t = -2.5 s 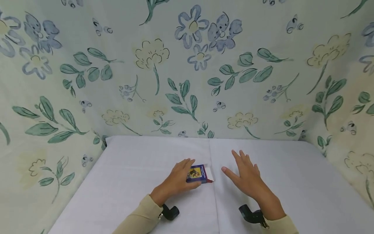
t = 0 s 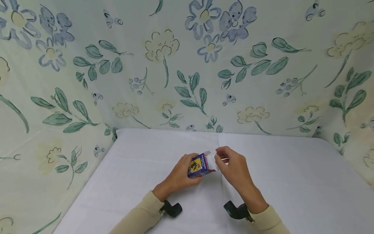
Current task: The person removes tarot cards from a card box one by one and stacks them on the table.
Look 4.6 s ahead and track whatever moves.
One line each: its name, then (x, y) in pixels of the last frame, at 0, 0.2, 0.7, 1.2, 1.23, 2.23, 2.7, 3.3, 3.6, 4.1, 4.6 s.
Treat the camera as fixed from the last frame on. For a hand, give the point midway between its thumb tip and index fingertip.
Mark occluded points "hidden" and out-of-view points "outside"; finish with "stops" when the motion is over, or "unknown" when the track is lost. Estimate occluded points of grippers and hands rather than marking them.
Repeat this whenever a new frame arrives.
white tarot card with a red and blue sword: hidden hidden hidden hidden hidden (210, 164) (211, 163) (214, 161) (217, 158) (225, 154) (230, 152)
right hand: (219, 155) (217, 156) (212, 161) (210, 164) (210, 165) (216, 163) (220, 160) (226, 155) (231, 152) (239, 146) (243, 142)

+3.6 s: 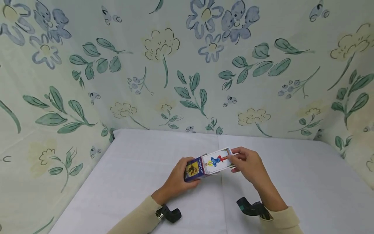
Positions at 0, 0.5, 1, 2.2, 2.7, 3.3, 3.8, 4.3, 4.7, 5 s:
white tarot card with a red and blue sword: (217, 161) (226, 157) (231, 155) (240, 158) (241, 159) (242, 163) (243, 167) stops
right hand: (232, 155) (240, 149) (244, 144) (251, 145) (252, 149) (251, 154) (251, 156) (253, 160) stops

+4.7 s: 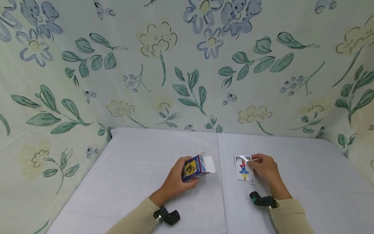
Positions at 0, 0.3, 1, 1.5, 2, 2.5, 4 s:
right hand: (254, 162) (254, 163) (253, 164) (253, 165) (250, 163) (250, 163) (239, 151)

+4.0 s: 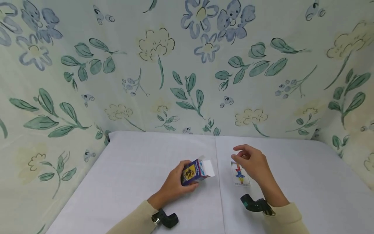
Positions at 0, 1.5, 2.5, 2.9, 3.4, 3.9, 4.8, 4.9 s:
right hand: (236, 153) (213, 164) (209, 170) (207, 171) (208, 171) (209, 169) (214, 166) (214, 166)

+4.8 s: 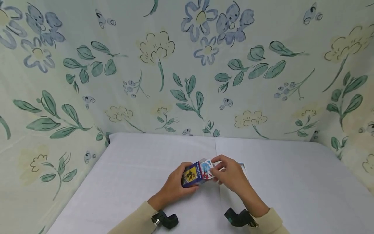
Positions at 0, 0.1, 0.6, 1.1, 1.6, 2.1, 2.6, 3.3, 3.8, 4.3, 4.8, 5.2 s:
tarot card with a colorful horse and rider scene: (206, 170) (207, 169) (210, 167) (213, 164) (220, 160) (226, 160) (232, 158) (238, 158) (242, 160) (242, 160) (245, 163) (245, 166)
right hand: (213, 167) (214, 167) (220, 163) (227, 157) (236, 151) (242, 150) (246, 149) (250, 147) (257, 144) (254, 147) (254, 149) (254, 152)

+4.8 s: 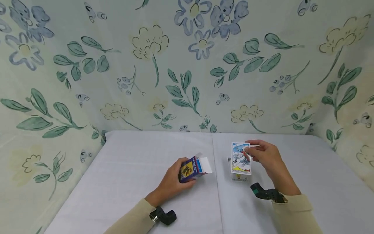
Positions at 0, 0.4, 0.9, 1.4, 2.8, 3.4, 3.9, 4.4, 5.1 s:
tarot card with a colorful horse and rider scene: (241, 158) (242, 160) (241, 163) (241, 166) (238, 168) stops
right hand: (250, 144) (250, 147) (248, 151) (247, 154) (245, 158) stops

